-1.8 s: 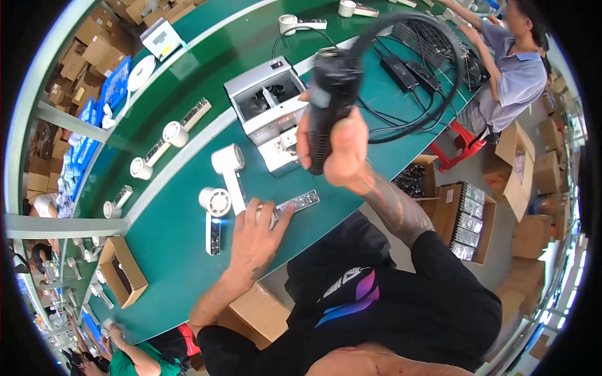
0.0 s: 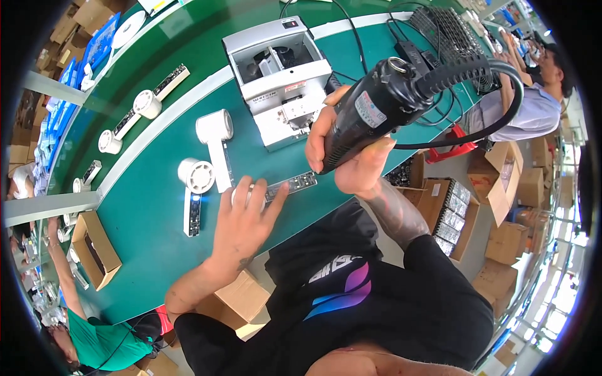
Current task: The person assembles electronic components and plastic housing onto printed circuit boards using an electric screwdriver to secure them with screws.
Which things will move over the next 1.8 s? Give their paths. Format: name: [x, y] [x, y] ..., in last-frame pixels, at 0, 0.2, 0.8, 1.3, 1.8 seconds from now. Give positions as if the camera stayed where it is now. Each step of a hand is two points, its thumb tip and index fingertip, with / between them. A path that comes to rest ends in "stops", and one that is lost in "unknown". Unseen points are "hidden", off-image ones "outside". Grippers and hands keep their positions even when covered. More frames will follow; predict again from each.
black corded electric screwdriver: [367, 111] [359, 115] [315, 29] [381, 90] [382, 123]
left hand: [263, 210]/[283, 185] [263, 209]/[283, 184] [283, 197]/[287, 176] stops
right hand: [397, 151]/[322, 99] [387, 160]/[317, 110] [341, 61]/[290, 37] [420, 115]/[342, 79] [407, 158]/[331, 110]

